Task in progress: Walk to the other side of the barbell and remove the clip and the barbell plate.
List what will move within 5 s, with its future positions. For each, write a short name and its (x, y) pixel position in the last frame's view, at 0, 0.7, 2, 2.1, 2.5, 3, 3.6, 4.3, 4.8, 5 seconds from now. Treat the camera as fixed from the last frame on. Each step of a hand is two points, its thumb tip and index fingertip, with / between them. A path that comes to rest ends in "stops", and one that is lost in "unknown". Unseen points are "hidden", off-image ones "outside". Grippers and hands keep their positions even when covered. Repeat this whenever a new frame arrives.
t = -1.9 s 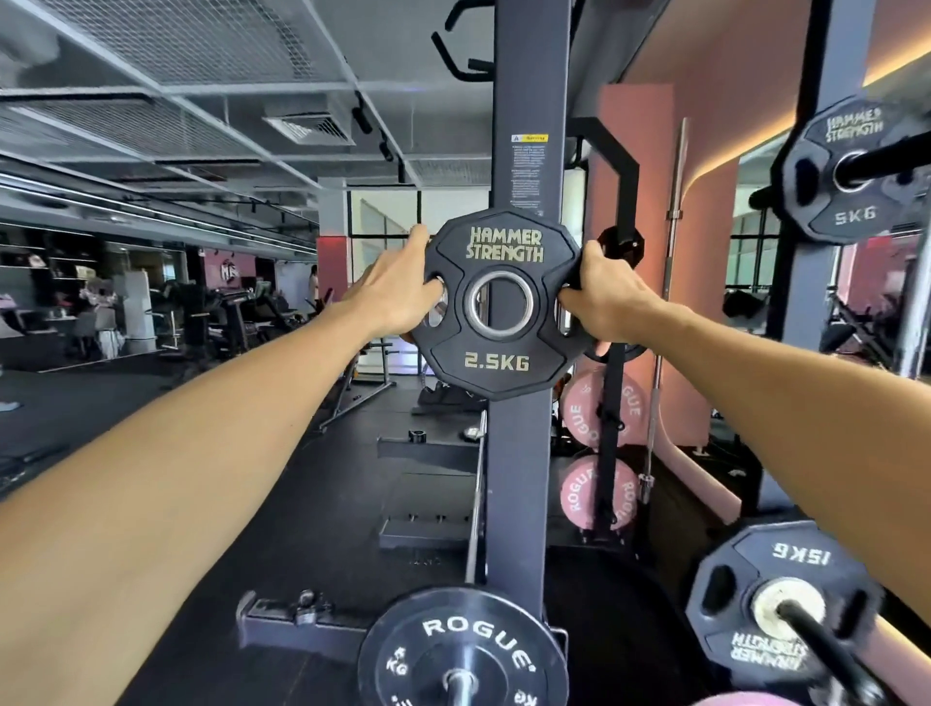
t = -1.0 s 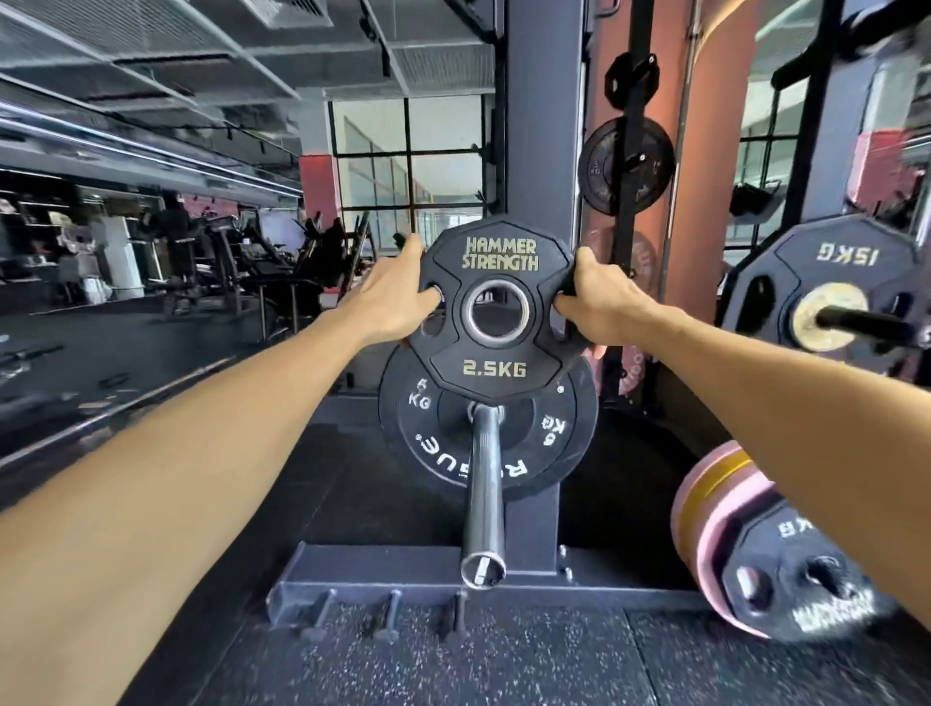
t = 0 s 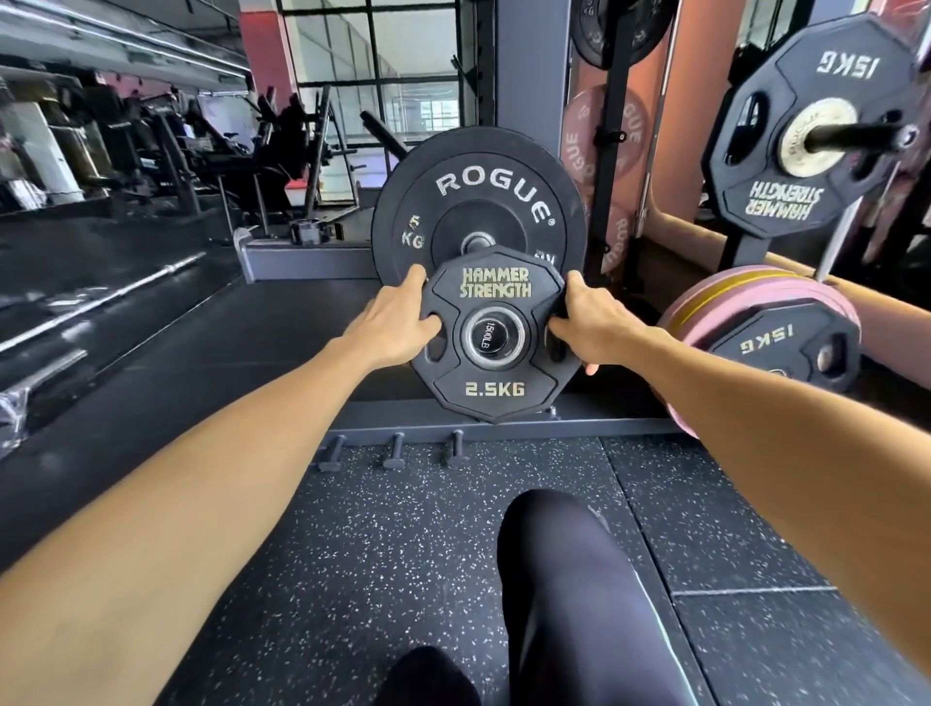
small black 2.5 kg Hammer Strength plate: (495, 336) (489, 336) (482, 262) (482, 258) (482, 252) stops
left hand: (434, 318)/(425, 300) (428, 323)/(420, 295) (432, 261)/(431, 244) (430, 260)/(432, 244) (430, 258)/(431, 234) (438, 243)/(424, 234) (296, 228)/(275, 214) (299, 229)/(299, 219) (290, 240)/(293, 232) (280, 231)/(285, 221)
right hand: (555, 320)/(567, 306) (549, 326)/(557, 303) (516, 250)/(537, 247) (515, 247)/(535, 244) (513, 241)/(532, 240) (506, 243)/(524, 245) (352, 220)/(369, 212) (329, 215)/(335, 216) (339, 228)/(337, 227) (332, 218)/(327, 217)

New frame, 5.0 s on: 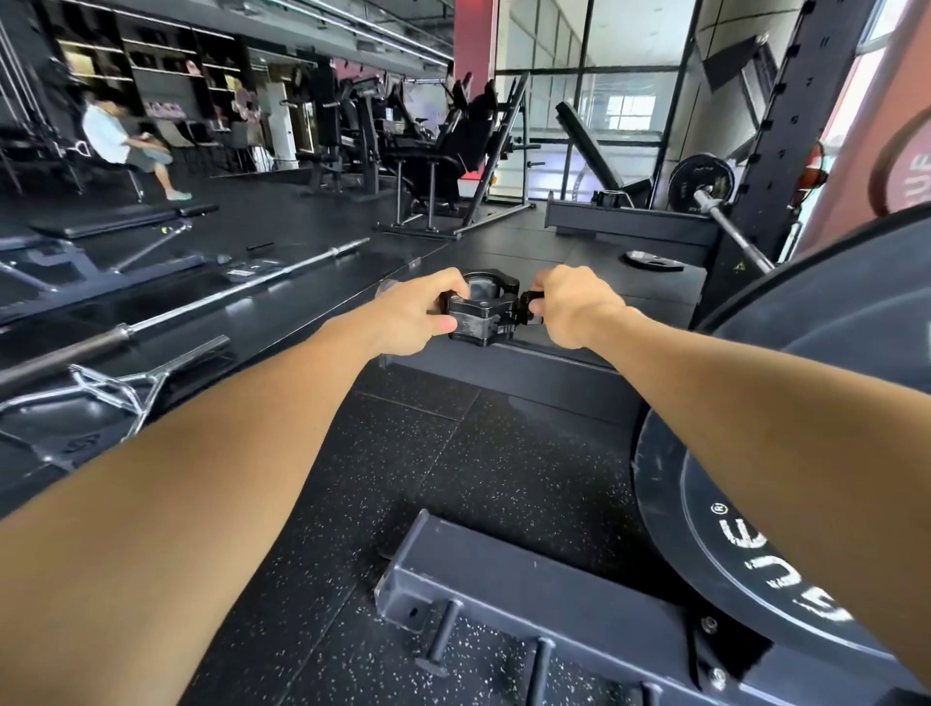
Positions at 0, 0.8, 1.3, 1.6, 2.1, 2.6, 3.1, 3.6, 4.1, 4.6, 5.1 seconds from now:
black barbell collar clip: (484, 307) hidden hidden hidden hidden hidden outside outside outside outside outside

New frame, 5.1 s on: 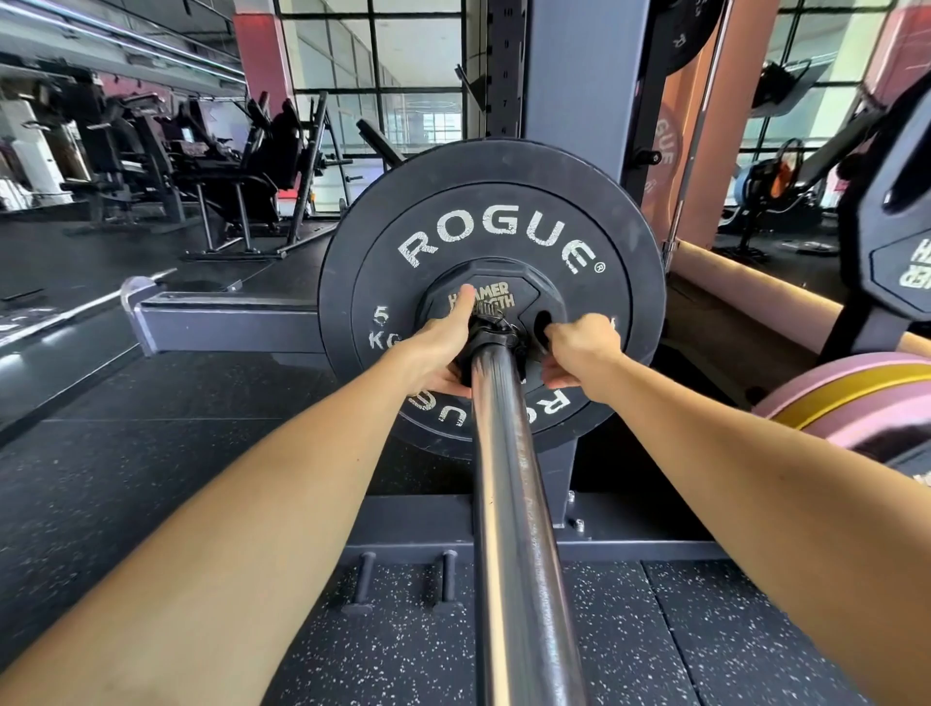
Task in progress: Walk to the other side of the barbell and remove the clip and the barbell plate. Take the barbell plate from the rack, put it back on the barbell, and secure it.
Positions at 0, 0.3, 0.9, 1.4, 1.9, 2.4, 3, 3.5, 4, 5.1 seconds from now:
left hand: (469, 285)/(473, 336) (486, 297)/(480, 340) (480, 315)/(474, 347) (471, 308)/(457, 335) (471, 384)/(431, 410) unknown
right hand: (550, 329)/(547, 353) (529, 366)/(522, 369) (537, 367)/(524, 366) (519, 328)/(526, 352) (587, 395)/(594, 442) unknown

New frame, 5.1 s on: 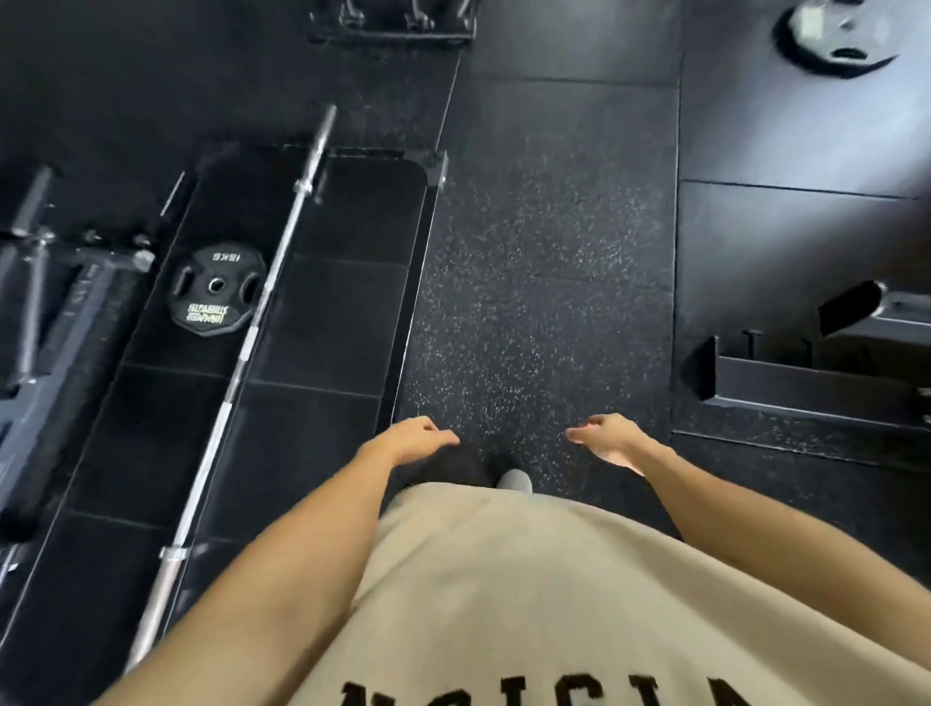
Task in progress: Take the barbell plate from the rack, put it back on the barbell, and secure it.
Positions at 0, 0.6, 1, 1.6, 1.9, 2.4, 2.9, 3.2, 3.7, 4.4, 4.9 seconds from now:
left hand: (466, 425)/(446, 431) (547, 122)/(527, 139) (638, 12)/(620, 26) outside outside outside outside outside outside outside outside
right hand: (566, 416)/(587, 413) (632, 148)/(649, 169) (700, 53)/(707, 79) outside outside outside outside outside outside outside outside

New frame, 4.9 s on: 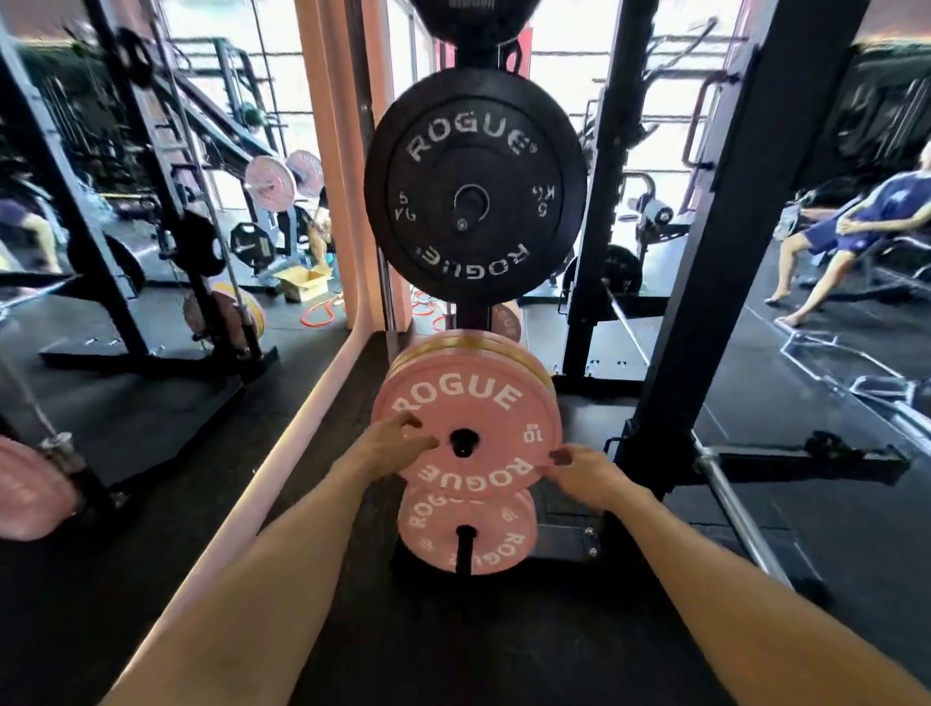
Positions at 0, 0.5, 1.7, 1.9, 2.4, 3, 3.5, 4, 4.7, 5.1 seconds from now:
black 5 kg Rogue bumper plate: (473, 192) (473, 192) (474, 199) (473, 206) (465, 227) (530, 243) (741, 298) outside outside (909, 562)
left hand: (439, 438)/(425, 426) (420, 182)/(397, 172) (421, 167)/(375, 145) (416, 171)/(371, 146) (394, 175)/(343, 147) (432, 155)/(354, 117) (658, 189)/(536, 122) outside/(815, 141) outside/(930, 356) (908, 553)/(809, 496)
right hand: (532, 465)/(544, 461) (531, 202)/(551, 195) (518, 153)/(568, 139) (519, 154)/(567, 141) (529, 168)/(566, 154) (659, 155)/(676, 129) outside outside outside outside

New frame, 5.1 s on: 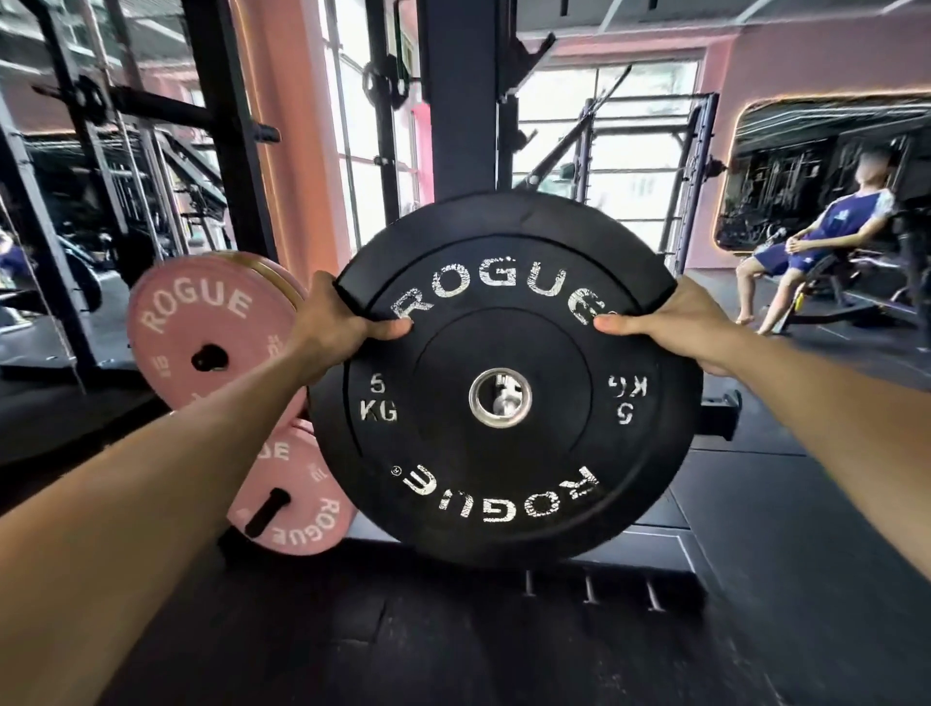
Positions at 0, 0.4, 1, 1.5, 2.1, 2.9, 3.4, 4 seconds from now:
black 5 kg Rogue bumper plate: (500, 390) (503, 554) (481, 581) (487, 570) (493, 515) (500, 434) (499, 417) (502, 410)
left hand: (415, 334)/(368, 306) (431, 471)/(388, 428) (423, 505)/(388, 463) (432, 499)/(392, 464) (443, 465)/(407, 426) (461, 404)/(434, 385) (463, 390)/(439, 373) (466, 381)/(440, 361)
right hand: (590, 336)/(607, 311) (584, 480)/(605, 448) (553, 516)/(582, 474) (561, 508)/(593, 466) (560, 470)/(597, 440) (548, 403)/(575, 377) (545, 389)/(571, 363) (546, 382)/(578, 363)

